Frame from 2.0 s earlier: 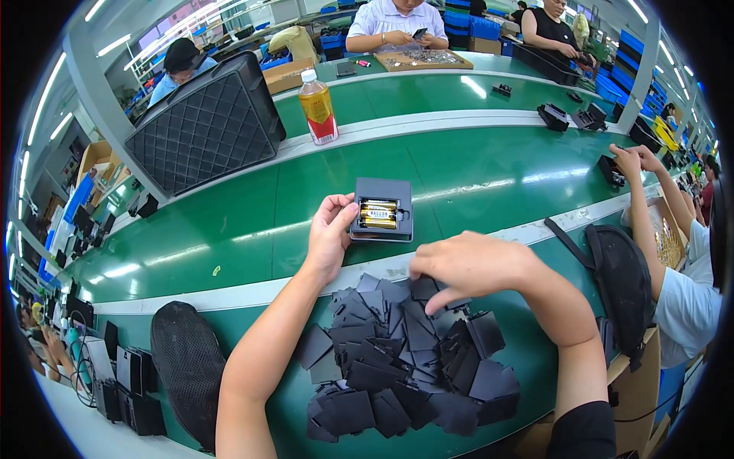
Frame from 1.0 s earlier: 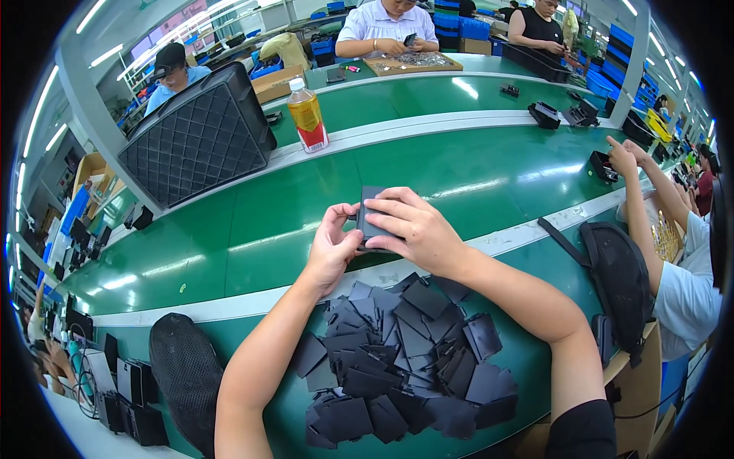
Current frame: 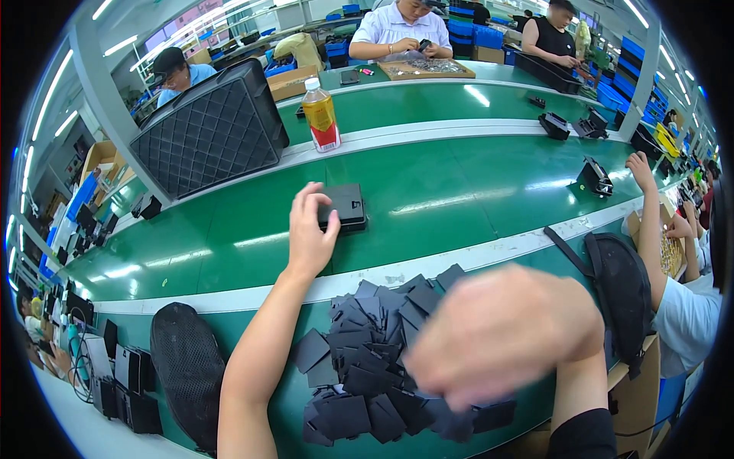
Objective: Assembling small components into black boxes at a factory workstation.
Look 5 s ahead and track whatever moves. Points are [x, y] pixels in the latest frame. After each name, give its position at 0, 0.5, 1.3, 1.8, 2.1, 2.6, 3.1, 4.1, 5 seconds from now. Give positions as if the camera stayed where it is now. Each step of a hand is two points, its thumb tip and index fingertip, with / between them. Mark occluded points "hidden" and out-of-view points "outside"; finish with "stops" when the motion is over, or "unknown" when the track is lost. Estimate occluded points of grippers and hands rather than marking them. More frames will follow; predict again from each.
black plastic battery box: [595, 178] [595, 178] [595, 178] [551, 164] [432, 185] [385, 244] [394, 237] [407, 206] [385, 208]
left hand: [331, 214]/[324, 204] [375, 233]/[378, 225] [375, 233]/[380, 226] [375, 227]/[380, 218] [359, 204]/[362, 189] [371, 214]/[388, 222] [369, 219]/[380, 223] [369, 207]/[366, 211] [363, 214]/[353, 216]
right hand: [442, 376]/[430, 368] [475, 456]/[464, 454] [555, 195]/[545, 166] [542, 173]/[558, 165] [437, 210]/[455, 184] [401, 273]/[417, 227] [412, 271]/[425, 223] [426, 228]/[416, 171] [414, 259]/[414, 222]

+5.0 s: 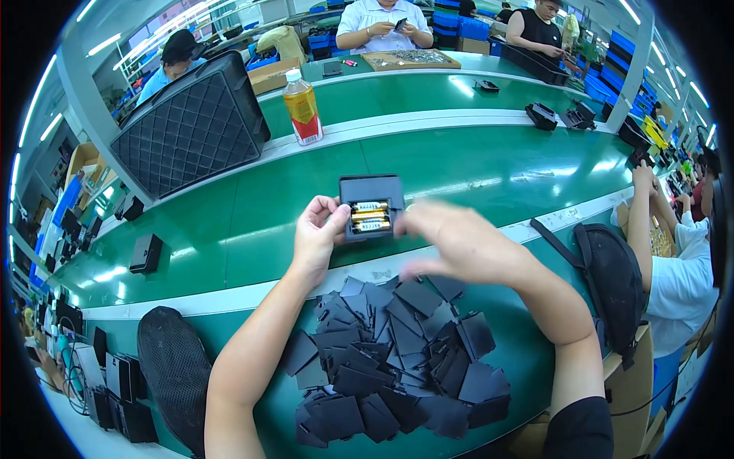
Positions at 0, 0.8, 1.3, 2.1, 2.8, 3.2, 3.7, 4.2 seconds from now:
black plastic battery box: [372, 208] [390, 205] [397, 203] [440, 208] [366, 195] [379, 209] [314, 228] [269, 241]
flat black battery cover: hidden [400, 217] [397, 218] [435, 223] hidden hidden hidden hidden
left hand: [348, 213]/[338, 215] [371, 225]/[356, 218] [378, 225]/[355, 221] [412, 204]/[392, 217] [351, 203]/[341, 197] [371, 216]/[372, 209] [366, 227]/[370, 218] [357, 238]/[362, 229]
right hand: [404, 261]/[403, 222] [407, 208]/[410, 206] [424, 188]/[432, 168] [454, 187]/[437, 182] [495, 184]/[499, 175] [505, 193]/[509, 189] [504, 194]/[508, 191] [493, 197]/[497, 195]

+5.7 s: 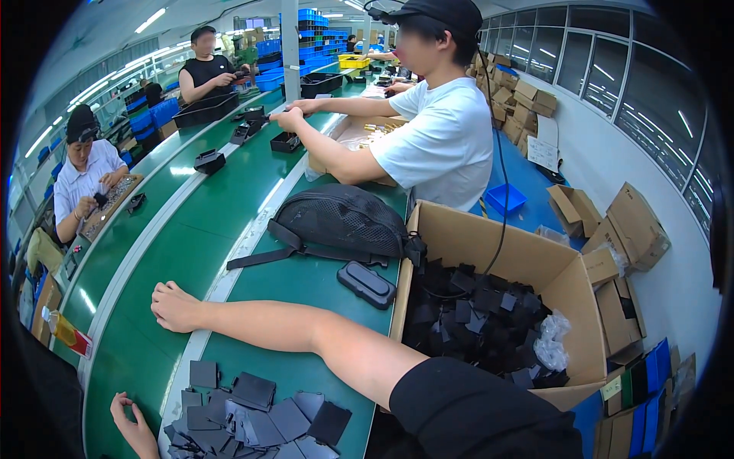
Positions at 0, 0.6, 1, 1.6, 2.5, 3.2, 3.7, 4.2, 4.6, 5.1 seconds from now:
black plastic battery box: [286, 141] [286, 141] [286, 141] [286, 141] [286, 141] [286, 141] [286, 141] [286, 141] [286, 141] [160, 255]
left hand: [134, 409]/[128, 399] [134, 409]/[130, 403] [131, 412]/[127, 407] [129, 415]/[124, 411] [131, 419]/[126, 416] [131, 420]/[126, 417] [130, 420]/[125, 417] [130, 419]/[125, 416] [124, 428]/[119, 425] [123, 436]/[118, 430]
right hand: [161, 318]/[162, 314] [161, 317]/[162, 313] [157, 319]/[157, 315] [151, 324]/[153, 319] [151, 332]/[151, 326] unknown

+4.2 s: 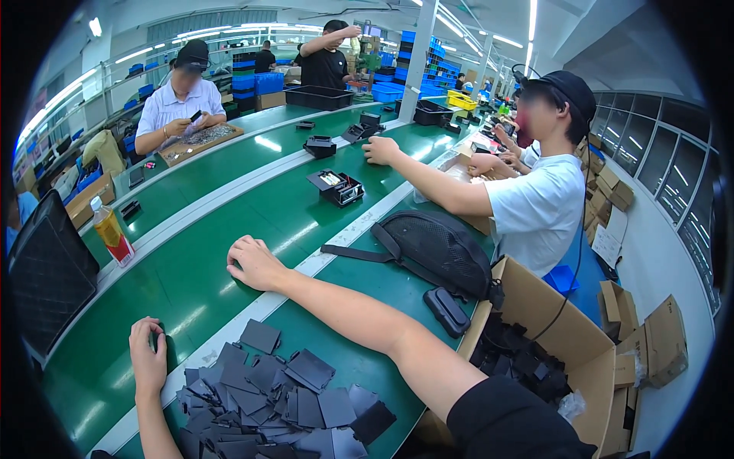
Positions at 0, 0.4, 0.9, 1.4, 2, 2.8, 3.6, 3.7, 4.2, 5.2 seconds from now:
black plastic battery box: [337, 187] [337, 187] [244, 210] hidden [63, 347] [62, 347] [88, 354] [84, 356] [95, 347] [100, 344]
left hand: [162, 342]/[158, 337] [150, 347]/[146, 343] [142, 355]/[140, 347] [115, 332]/[129, 327] [116, 326]/[124, 329] [123, 326]/[126, 329] [132, 333]/[130, 330] [130, 334]/[127, 330] [126, 337]/[122, 331] [124, 336]/[124, 331]
right hand: [232, 268]/[234, 265] [257, 224]/[263, 198] [283, 218]/[287, 194] [143, 350]/[133, 325] [172, 323]/[154, 316] [149, 351]/[118, 306] [144, 326]/[156, 301] [141, 336]/[143, 301] [171, 405]/[171, 388] [149, 334]/[141, 335]

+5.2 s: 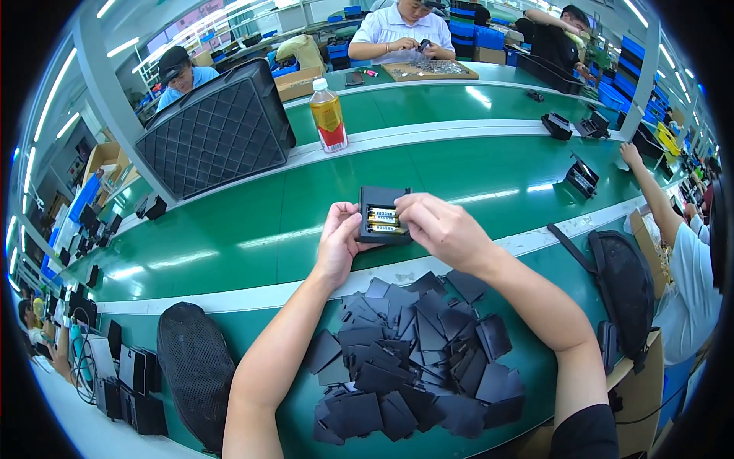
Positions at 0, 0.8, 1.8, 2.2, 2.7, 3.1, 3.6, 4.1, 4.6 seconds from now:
black plastic battery box: [384, 215] [406, 213] [398, 205] [356, 207] [315, 217] stops
black plastic battery box: [581, 178] [581, 178] [581, 178] [541, 184] [523, 184] [507, 187] [403, 199] [407, 216] [366, 211]
flat black battery cover: hidden [434, 207] [418, 212] [367, 210] [206, 248] stops
left hand: [358, 214]/[357, 209] [380, 226]/[370, 218] [373, 215]/[356, 207] [349, 214]/[335, 201] [365, 219]/[365, 204] [367, 224]/[368, 211] [385, 228]/[388, 209] [382, 222]/[383, 203] [347, 202]/[341, 201]
right hand: [413, 225]/[406, 223] [410, 223]/[406, 199] [425, 202]/[434, 176] [526, 186]/[530, 152] [540, 198]/[508, 162] [526, 200]/[492, 170] [409, 223]/[420, 171] [397, 202]/[410, 192] [453, 281]/[466, 249]

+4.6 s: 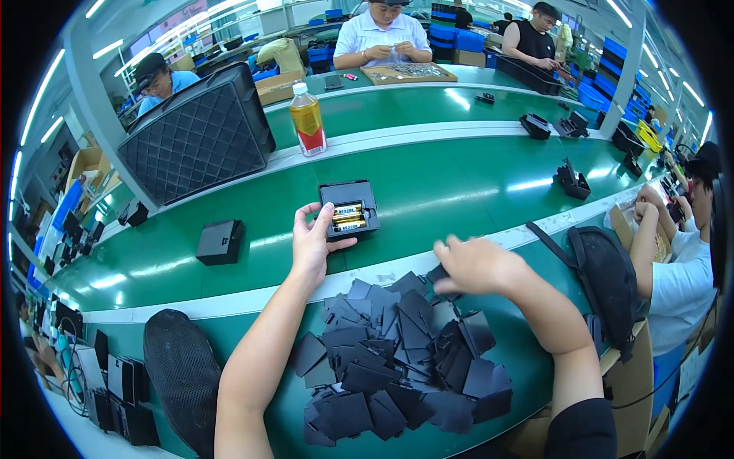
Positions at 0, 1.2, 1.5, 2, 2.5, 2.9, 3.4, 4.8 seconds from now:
black plastic battery box: [349, 209] [394, 204] [389, 203] [415, 208] [361, 199] [323, 208] [300, 216] [226, 231]
black plastic battery box: [572, 181] [572, 181] [572, 181] [572, 181] [572, 181] [519, 188] [513, 198] [444, 210]
flat black battery cover: [442, 279] [387, 218] [382, 219] [407, 222] [357, 212] [323, 210] hidden [222, 235]
left hand: [331, 204]/[325, 203] [360, 213]/[347, 205] [357, 220]/[342, 202] [373, 229]/[366, 204] [332, 203]/[321, 204] [307, 205]/[291, 204] [313, 210]/[303, 198] [346, 229]/[345, 214]
right hand: [437, 280]/[449, 248] [387, 219]/[389, 188] [386, 216]/[393, 188] [413, 189]/[401, 195] [438, 210]/[434, 160] [507, 197]/[501, 149] [486, 181]/[510, 184] [429, 203]/[452, 178]

